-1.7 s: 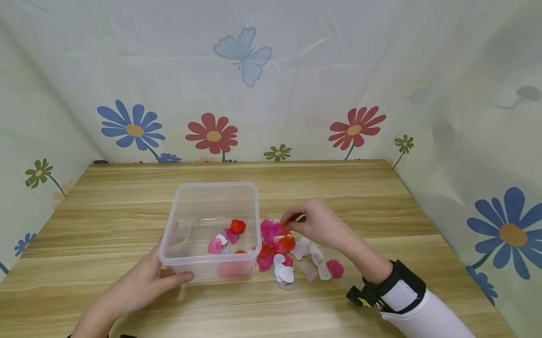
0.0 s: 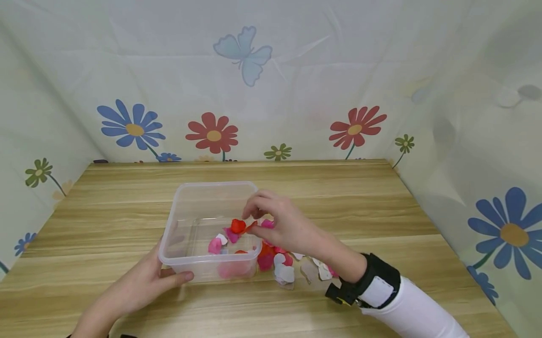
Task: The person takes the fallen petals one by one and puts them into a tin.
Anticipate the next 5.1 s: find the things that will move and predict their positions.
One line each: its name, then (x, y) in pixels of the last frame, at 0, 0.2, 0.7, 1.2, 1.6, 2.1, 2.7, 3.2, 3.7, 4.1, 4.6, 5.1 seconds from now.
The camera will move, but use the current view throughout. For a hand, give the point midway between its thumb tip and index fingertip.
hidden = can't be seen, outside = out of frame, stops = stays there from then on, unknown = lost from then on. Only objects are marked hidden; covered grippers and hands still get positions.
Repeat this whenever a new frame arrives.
red petal: (250, 226) (243, 228) (243, 250) stops
red petal: (288, 243) (288, 243) (288, 243) (288, 243) (288, 243) (287, 241) (290, 232) (288, 225) (293, 215) (277, 205) (251, 214) (239, 222)
right hand: (250, 225) (252, 229) (250, 227) (270, 209) (284, 233) (285, 243) (287, 237) (287, 226) (292, 214) (281, 205) (256, 214) (244, 224)

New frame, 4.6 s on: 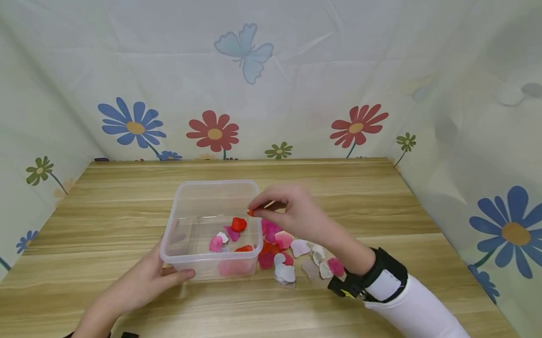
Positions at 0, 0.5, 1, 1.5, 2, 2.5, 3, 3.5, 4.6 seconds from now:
red petal: (252, 212) (240, 221) (217, 272) stops
red petal: (269, 249) (269, 249) (269, 249) (269, 249) (269, 249) (269, 247) (269, 243) (268, 233) (260, 206)
right hand: (257, 212) (245, 223) (253, 208) (272, 216) (270, 243) (265, 250) (269, 245) (273, 237) (264, 211)

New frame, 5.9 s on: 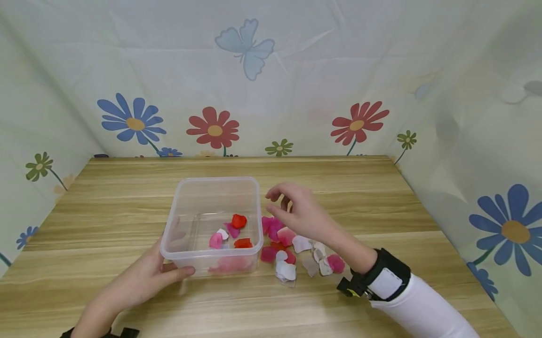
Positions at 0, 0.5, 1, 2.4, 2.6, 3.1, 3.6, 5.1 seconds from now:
pink and peach petal: (286, 237) (286, 237) (287, 235) (284, 226) (284, 224) (284, 216) (276, 211) (243, 221)
right hand: (271, 206) (285, 225) (288, 232) (290, 228) (291, 226) (288, 218) (279, 215) (248, 223)

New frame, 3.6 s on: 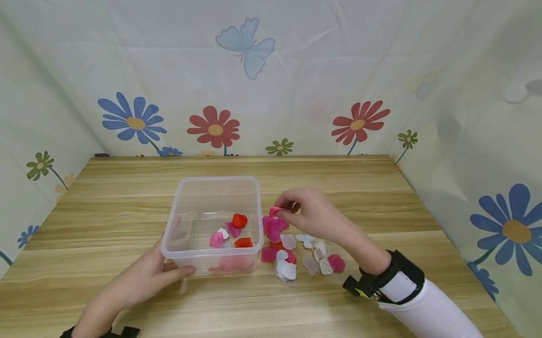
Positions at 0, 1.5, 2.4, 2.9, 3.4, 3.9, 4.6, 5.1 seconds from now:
pink and peach petal: (276, 210) (243, 220) (234, 243) stops
white petal: (305, 240) (305, 240) (305, 240) (305, 240) (302, 238) (303, 230) (288, 203) (269, 204)
right hand: (279, 215) (248, 223) (279, 211) (301, 234) (308, 239) (305, 230) (287, 204) (272, 206)

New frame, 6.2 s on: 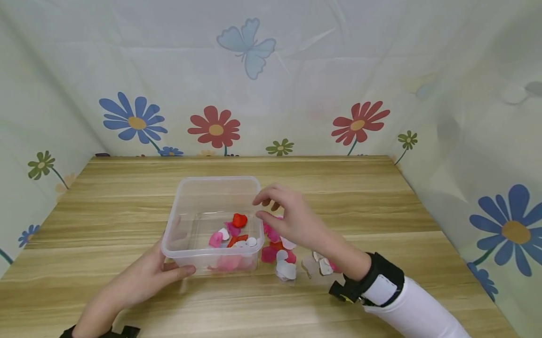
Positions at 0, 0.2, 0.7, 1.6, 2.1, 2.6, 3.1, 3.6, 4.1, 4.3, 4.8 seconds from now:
pale pink petal: (289, 243) (289, 243) (289, 243) (288, 239) (287, 225) (273, 205) (250, 211) (242, 249) stops
right hand: (260, 210) (268, 207) (286, 235) (294, 238) (291, 225) (276, 206) (257, 211) (252, 215) (269, 201) (273, 210) (276, 221)

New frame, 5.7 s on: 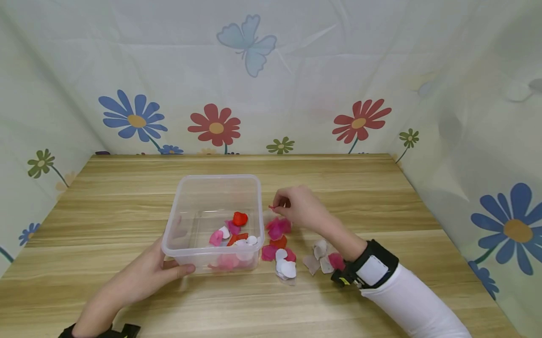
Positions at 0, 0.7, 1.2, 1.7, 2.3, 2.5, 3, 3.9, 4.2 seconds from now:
magenta petal: (273, 207) (260, 191) (244, 206) (239, 221) stops
right hand: (278, 210) (269, 195) (254, 211) (256, 208) (276, 206) (283, 215) (282, 228) stops

